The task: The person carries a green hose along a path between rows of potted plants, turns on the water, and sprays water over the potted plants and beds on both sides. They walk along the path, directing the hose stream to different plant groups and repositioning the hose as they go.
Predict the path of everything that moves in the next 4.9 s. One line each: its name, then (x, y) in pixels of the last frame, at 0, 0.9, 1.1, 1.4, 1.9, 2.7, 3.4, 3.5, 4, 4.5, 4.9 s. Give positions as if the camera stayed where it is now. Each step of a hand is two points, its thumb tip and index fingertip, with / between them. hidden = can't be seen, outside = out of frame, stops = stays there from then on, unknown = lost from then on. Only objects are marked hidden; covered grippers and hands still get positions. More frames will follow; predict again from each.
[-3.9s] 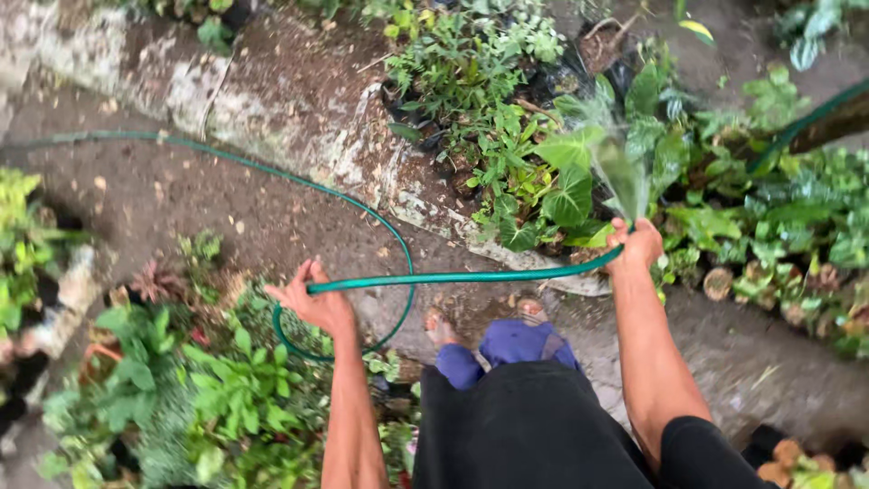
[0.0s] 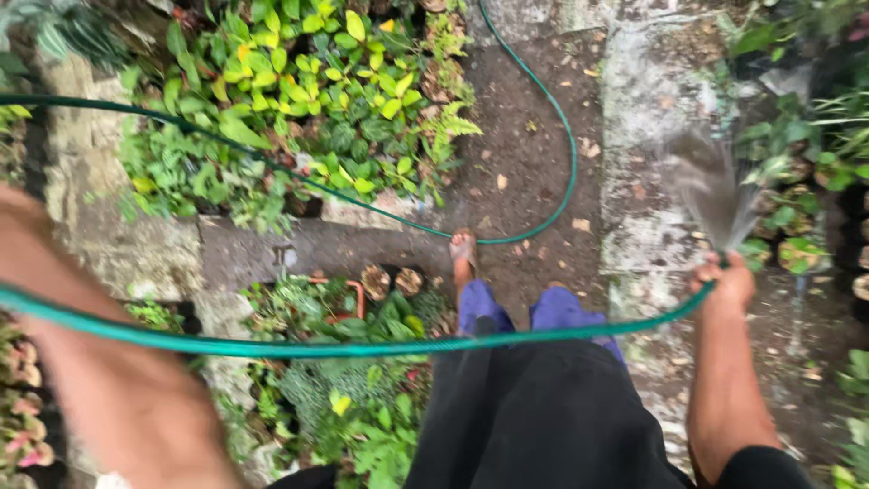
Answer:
green garden hose: (353, 349) (520, 264) (550, 271) (603, 293) (652, 332) (662, 343) (773, 355) (777, 352) (784, 310) (625, 278) (509, 241)
right hand: (736, 245)/(715, 252) (800, 313)/(813, 313) (806, 331)/(815, 335) (819, 359)/(819, 362) (789, 362)/(791, 363) (847, 396)/(847, 396) outside outside outside (832, 268)/(842, 278) (710, 154)/(697, 163)

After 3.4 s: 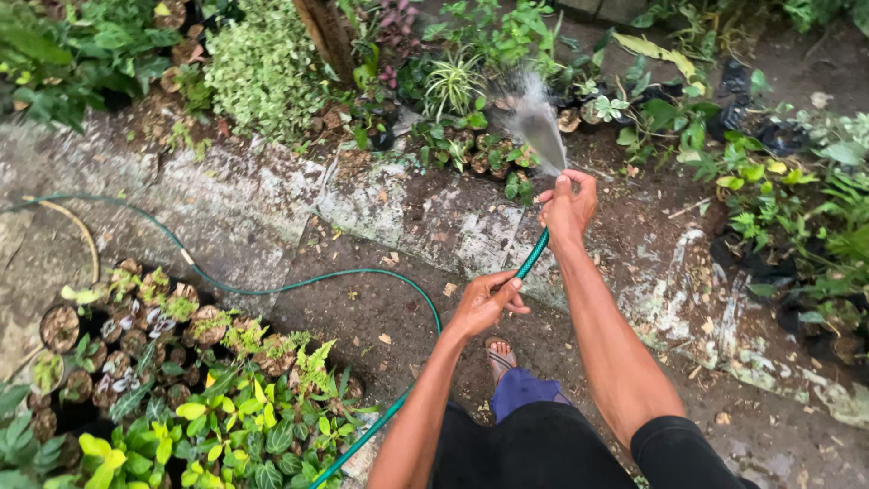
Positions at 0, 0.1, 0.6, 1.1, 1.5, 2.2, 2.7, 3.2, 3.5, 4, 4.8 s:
green garden hose: (524, 269) (521, 267) (477, 263) (443, 333) (366, 419) outside outside outside outside outside outside
left hand: (517, 282)/(520, 273) (514, 280)/(519, 271) (474, 283)/(472, 263) (402, 395)/(390, 393) outside outside outside outside outside outside outside
right hand: (562, 173)/(565, 170) (555, 171)/(558, 168) (490, 151)/(492, 147) (485, 199)/(492, 197) (384, 231)/(386, 242) (246, 469)/(255, 481) outside outside outside outside outside

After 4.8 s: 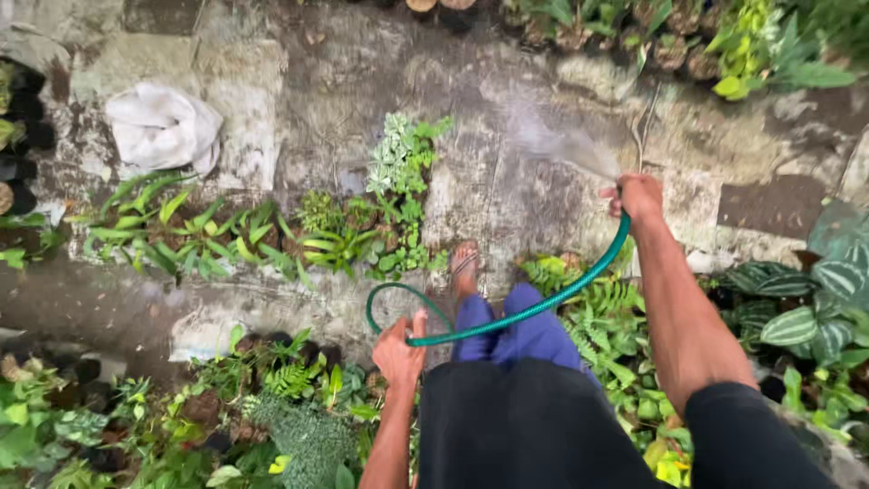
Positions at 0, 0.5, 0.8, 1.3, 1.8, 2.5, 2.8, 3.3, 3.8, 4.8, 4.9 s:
green garden hose: (502, 323) (534, 253) (559, 226) (571, 179) (634, 87) outside (751, 20) (803, 16) outside stops
left hand: (422, 308)/(413, 319) (464, 246)/(451, 264) (479, 223)/(469, 242) (492, 188)/(479, 208) (539, 148)/(529, 146) (607, 73)/(596, 67) (655, 62)/(650, 57) outside outside outside outside
right hand: (620, 168)/(616, 173) (588, 163)/(603, 166) (593, 147)/(601, 153) (664, 77)/(658, 81) outside outside outside outside outside outside outside

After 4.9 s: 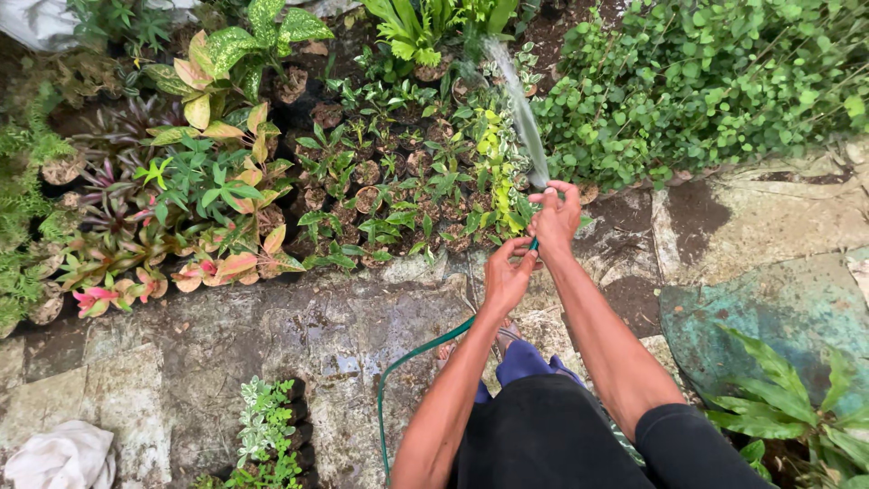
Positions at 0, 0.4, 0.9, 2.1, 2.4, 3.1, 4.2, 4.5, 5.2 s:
green garden hose: (445, 337) (445, 338) (447, 347) (448, 337) (447, 334) (433, 361) (418, 398) (411, 396) (407, 376)
left hand: (533, 255)/(532, 240) (536, 255)/(534, 240) (547, 286)/(543, 266) (547, 260)/(546, 241) (543, 257)/(540, 241) (533, 310)/(533, 299) (517, 363)/(516, 351) (504, 356)/(504, 345) (504, 334)/(503, 323)
right hand: (550, 189)/(551, 186) (552, 189)/(553, 185) (564, 217)/(565, 213) (563, 192)/(564, 189) (561, 193)/(562, 190) (555, 254)/(557, 250) (539, 312)/(542, 310) (526, 304)/(529, 302) (531, 287)/(535, 284)

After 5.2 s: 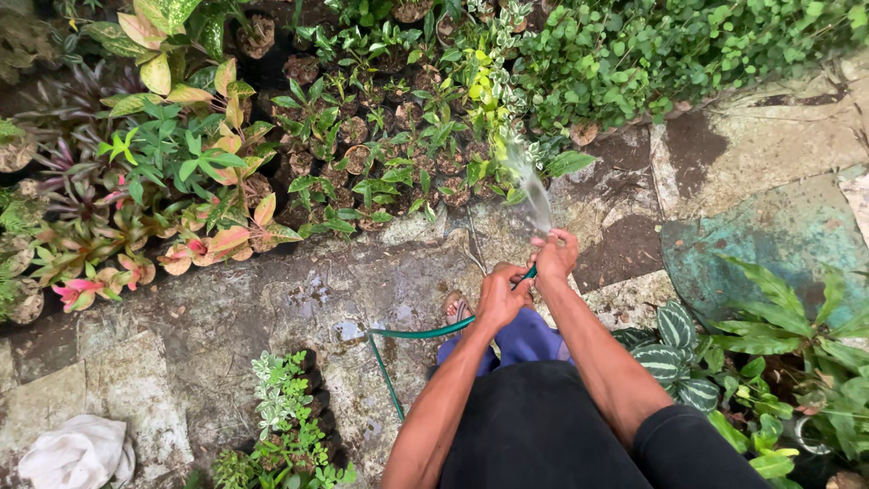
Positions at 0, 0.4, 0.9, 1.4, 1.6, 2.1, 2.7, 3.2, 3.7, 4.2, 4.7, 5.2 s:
green garden hose: (432, 334) (433, 329) (431, 320) (431, 312) (432, 309) (435, 310) (414, 326) (389, 338) (365, 342) (357, 345) (356, 346) (364, 363)
left hand: (529, 282)/(527, 270) (529, 273)/(528, 263) (525, 248)/(524, 238) (522, 225)/(518, 212) (521, 220)/(518, 207) (512, 203)/(506, 187) (468, 208)/(462, 193) (421, 218)/(413, 203) (384, 213)/(377, 199) (372, 218)/(364, 203) (372, 221)/(364, 207) (382, 245)/(378, 232)
right hand: (551, 231)/(555, 228) (550, 221)/(552, 220) (543, 192)/(545, 190) (535, 164)/(537, 162) (533, 156)/(535, 155) (514, 131)/(517, 129) (458, 139)/(459, 136) (401, 144)/(403, 141) (356, 138)/(359, 134) (341, 143)/(344, 138) (340, 147)/(343, 142) (363, 179)/(365, 176)

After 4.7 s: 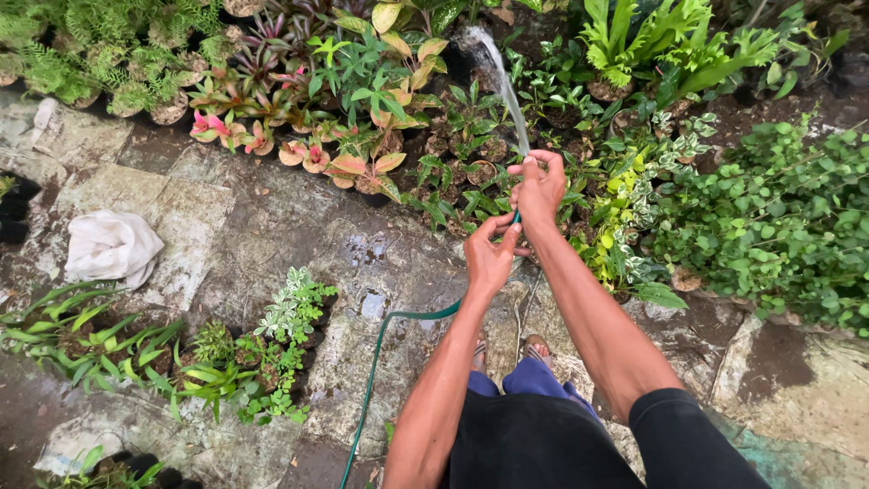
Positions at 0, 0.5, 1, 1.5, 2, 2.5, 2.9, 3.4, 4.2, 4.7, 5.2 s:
green garden hose: (428, 315) (418, 333) (406, 346) (404, 367) (419, 388) (431, 396) (416, 396) (383, 394) (395, 360) (425, 350) (425, 360)
left hand: (516, 229)/(514, 214) (504, 253)/(504, 241) (485, 269)/(484, 256) (482, 293)/(479, 283) (493, 312)/(489, 302) (512, 327)/(508, 318) (500, 330)/(496, 320) (469, 332)/(467, 321) (498, 333)/(499, 324) (537, 350)/(539, 342) (542, 371)/(542, 366)
right hand: (528, 159)/(531, 157) (518, 193)/(520, 192) (494, 210)/(496, 209) (482, 237)/(483, 235) (486, 255)/(488, 253) (508, 270)/(509, 269) (499, 273)/(501, 271) (474, 276)/(476, 275) (523, 287)/(526, 286) (573, 315)/(578, 315) (573, 340)/(570, 338)

